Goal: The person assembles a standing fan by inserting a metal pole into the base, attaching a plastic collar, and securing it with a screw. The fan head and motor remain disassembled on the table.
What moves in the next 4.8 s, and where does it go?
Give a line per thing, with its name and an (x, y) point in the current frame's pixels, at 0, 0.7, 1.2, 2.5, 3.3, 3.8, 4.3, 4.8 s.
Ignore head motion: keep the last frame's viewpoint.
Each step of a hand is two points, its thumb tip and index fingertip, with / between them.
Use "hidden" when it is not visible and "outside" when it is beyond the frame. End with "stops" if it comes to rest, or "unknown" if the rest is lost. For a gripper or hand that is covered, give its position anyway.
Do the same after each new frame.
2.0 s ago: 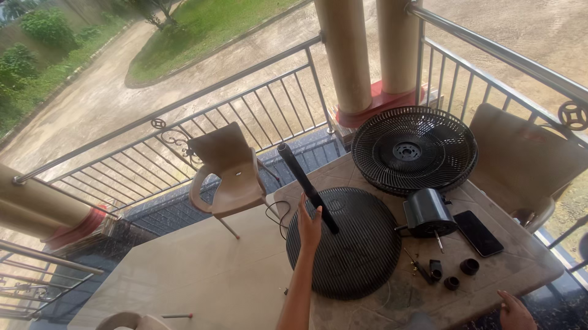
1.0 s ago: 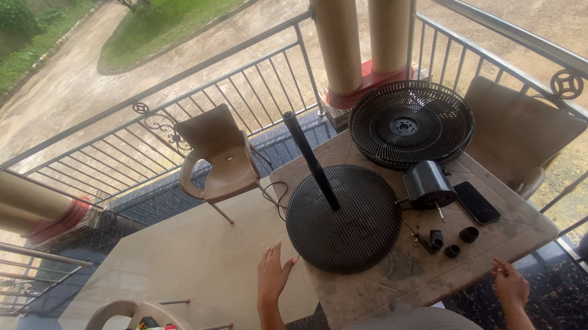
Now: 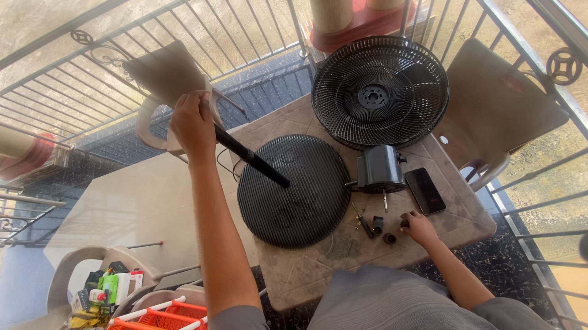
black plastic collar: (405, 224) (189, 143) (151, 129) (234, 170) (215, 164) (177, 129) (150, 122) (140, 119)
left hand: (204, 94)/(204, 96) (236, 112)/(236, 110) (251, 129)/(247, 126) (259, 161)/(259, 158) (200, 137)/(193, 123) (250, 147)/(236, 135) (251, 148)/(242, 141) (255, 150)/(246, 143)
right hand: (396, 227)/(399, 212) (240, 134)/(229, 106) (194, 124)/(177, 96) (240, 165)/(243, 146) (222, 147)/(224, 125) (184, 126)/(198, 121) (165, 122)/(184, 124) (156, 114)/(174, 112)

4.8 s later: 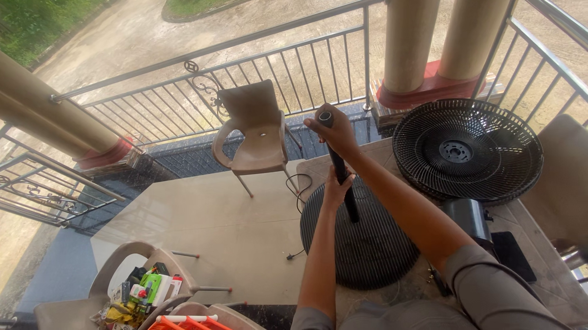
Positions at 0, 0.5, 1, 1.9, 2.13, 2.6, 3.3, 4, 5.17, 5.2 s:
black plastic collar: (325, 120) (324, 118) (330, 114) (327, 114) (325, 114) (320, 113) (319, 115) (313, 123) (310, 126) (310, 127)
left hand: (353, 177)/(345, 169) (355, 180)/(347, 170) (358, 179)/(350, 171) (357, 177)/(345, 169) (349, 157)/(338, 150) (354, 174)/(339, 165) (352, 183)/(345, 173) (326, 127)/(313, 117) (334, 162)/(322, 146) (334, 162)/(321, 147)
right hand: (308, 123)/(319, 125) (310, 130)/(320, 127) (310, 119)/(319, 119) (310, 109)/(323, 113) (309, 116)/(321, 113) (303, 122)/(314, 119) (302, 125)/(315, 122) (344, 123)/(339, 114) (302, 138)/(313, 121) (301, 138)/(314, 121)

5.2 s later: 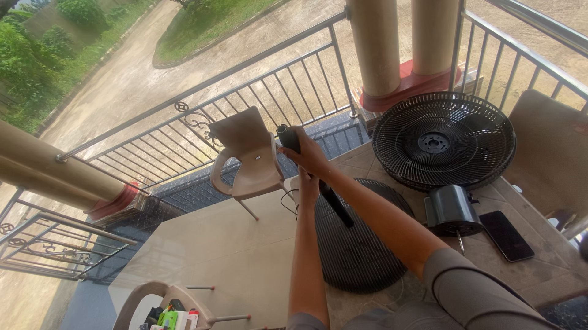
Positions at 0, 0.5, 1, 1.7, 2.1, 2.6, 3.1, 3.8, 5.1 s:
black plastic collar: (289, 139) (323, 183) (323, 182) (322, 183) (308, 157) (300, 149) (296, 140) (292, 139) (338, 137)
left hand: (320, 169)/(307, 156) (303, 131)/(300, 134) (303, 124)/(302, 136) (304, 134)/(301, 142) (306, 132)/(303, 140) (293, 128)/(296, 127) (321, 168)/(308, 151) (319, 168)/(312, 156) (304, 117)/(299, 130)
right hand: (283, 151)/(293, 134) (317, 190)/(321, 179) (317, 188)/(321, 177) (316, 195)/(316, 186) (303, 173)/(301, 156) (304, 150)/(298, 140) (296, 151)/(296, 133) (281, 153)/(286, 140) (325, 148)/(332, 136)

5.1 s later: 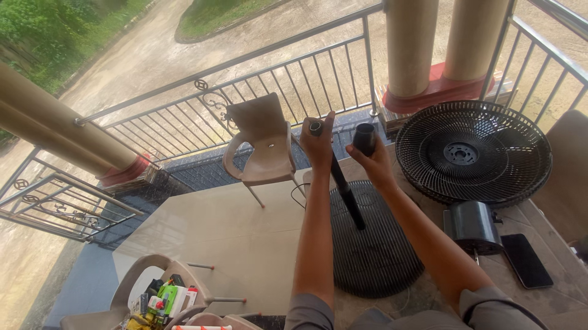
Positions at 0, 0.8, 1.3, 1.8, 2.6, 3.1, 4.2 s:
black plastic collar: (364, 139) (364, 193) (385, 195) (338, 217) hidden hidden (343, 188)
chrome inner extension pole: hidden hidden hidden hidden (335, 171) (327, 148) (320, 138)
left hand: (331, 115)/(324, 127) (346, 165)/(340, 173) (351, 182)/(339, 174) (347, 212)/(337, 209) (350, 183)/(339, 180) (352, 184)/(341, 181) (321, 180)/(313, 151)
right hand: (348, 149)/(357, 138) (354, 203)/(358, 191) (391, 192)/(380, 192) (359, 188)/(353, 182) (339, 176)/(341, 170) (316, 123)/(325, 120) (347, 203)/(339, 182)

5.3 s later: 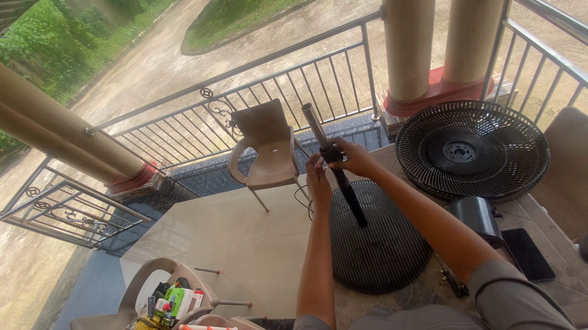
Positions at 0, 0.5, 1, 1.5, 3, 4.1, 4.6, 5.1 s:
black plastic collar: (332, 155) (335, 164) (341, 180) (338, 177) (340, 176) (343, 180) stops
chrome inner extension pole: (316, 126) (315, 126) (317, 133) (319, 136) (326, 150) (318, 140) stops
left hand: (321, 163)/(317, 153) (324, 119)/(321, 121) (323, 115)/(321, 131) (326, 122)/(323, 135) (332, 142)/(329, 154) (337, 147)/(335, 151) stops
right hand: (329, 167)/(329, 143) (329, 179)/(332, 157) (333, 195)/(340, 178) (332, 191)/(338, 174) (332, 187)/(337, 173) (337, 211)/(348, 182) (338, 216)/(336, 201) (334, 231)/(328, 224)

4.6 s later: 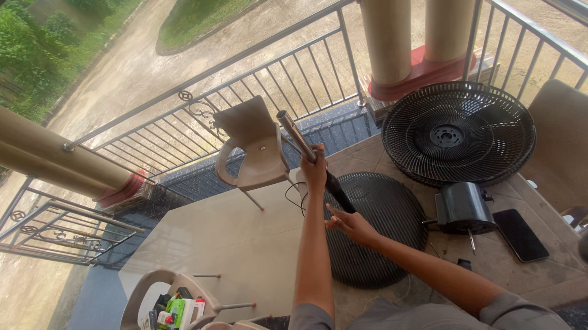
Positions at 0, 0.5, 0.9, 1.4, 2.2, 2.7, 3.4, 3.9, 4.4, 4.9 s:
chrome inner extension pole: (300, 143) (301, 140) (301, 140) (300, 140) (303, 139) (302, 136) (307, 132) stops
left hand: (321, 146)/(319, 150) (321, 144)/(320, 148) (321, 144)/(320, 148) (321, 144)/(320, 148) (325, 145)/(323, 149) (324, 142)/(323, 146) (328, 141)/(327, 146) stops
right hand: (331, 218)/(328, 203) (328, 234)/(322, 227) (339, 237)/(324, 221) (338, 250)/(318, 246) (351, 191)/(345, 168) (343, 192)/(340, 174) (350, 181)/(354, 164) (346, 189)/(351, 166) (329, 186)/(340, 169) (337, 188)/(333, 169)

